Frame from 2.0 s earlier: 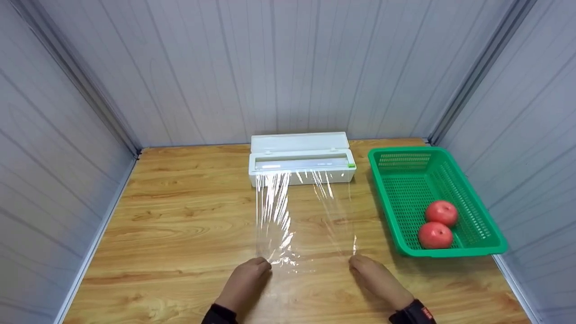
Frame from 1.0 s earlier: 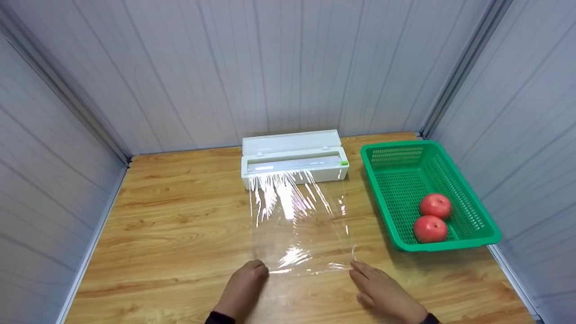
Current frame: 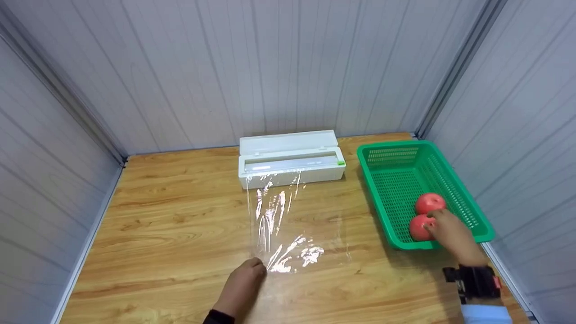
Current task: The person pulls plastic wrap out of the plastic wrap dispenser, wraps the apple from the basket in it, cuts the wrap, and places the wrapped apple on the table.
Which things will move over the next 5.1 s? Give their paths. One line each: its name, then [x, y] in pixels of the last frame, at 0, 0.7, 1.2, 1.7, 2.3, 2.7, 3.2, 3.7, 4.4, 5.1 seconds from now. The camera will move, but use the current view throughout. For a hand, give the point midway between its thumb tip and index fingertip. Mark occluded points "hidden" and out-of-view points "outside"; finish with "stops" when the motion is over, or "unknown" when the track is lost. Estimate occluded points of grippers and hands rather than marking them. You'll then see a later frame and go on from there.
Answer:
red apple: [425, 228] [424, 229] [423, 223] [378, 217] [325, 242] [309, 249] stops
left hand: [261, 272] [261, 271] [260, 271] [261, 271] [262, 270] [264, 270] [263, 269] [263, 269] [263, 270] [266, 261]
right hand: [422, 221] [415, 223] [413, 220] [370, 219] [316, 247] [298, 252] [300, 245] [336, 256] [333, 251] [327, 252]

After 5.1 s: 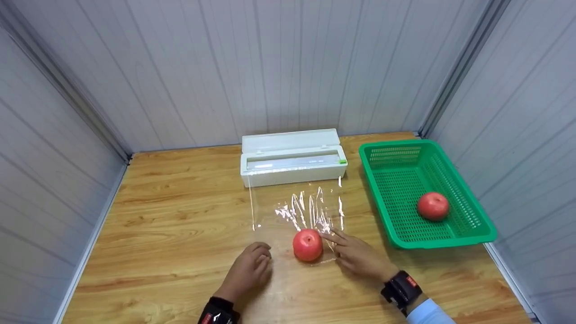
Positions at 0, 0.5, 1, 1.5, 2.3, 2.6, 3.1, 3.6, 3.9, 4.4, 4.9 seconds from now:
clear plastic wrap: [297, 216] [297, 214] [296, 209] [294, 206] [293, 204] stops
red apple: [308, 245] [307, 245] [307, 239] [307, 232] [306, 222] [306, 221] [306, 220] [307, 220] [307, 218] [307, 216] [306, 212]
left hand: [267, 258] [267, 249] [262, 237] [261, 231] [258, 230] [259, 230] [260, 229] [260, 227] [257, 223] [257, 216] [257, 209]
right hand: [328, 250] [325, 253] [320, 234] [327, 226] [326, 214] [326, 213] [334, 214] [333, 212] [332, 209] [332, 206] [332, 200]

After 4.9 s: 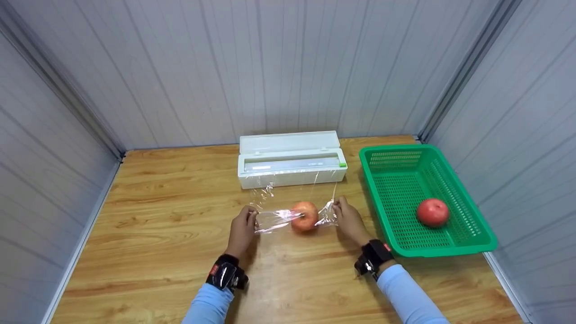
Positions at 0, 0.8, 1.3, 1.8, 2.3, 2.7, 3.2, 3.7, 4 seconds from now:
red apple: [304, 216] [304, 210] [304, 207] [304, 204] stops
left hand: [254, 212] [256, 204] [256, 198] [257, 194] [260, 191] [259, 189] [254, 187] [249, 169] [260, 153]
right hand: [331, 204] [331, 197] [331, 193] [330, 190] [331, 187] [332, 186] [335, 181] stops

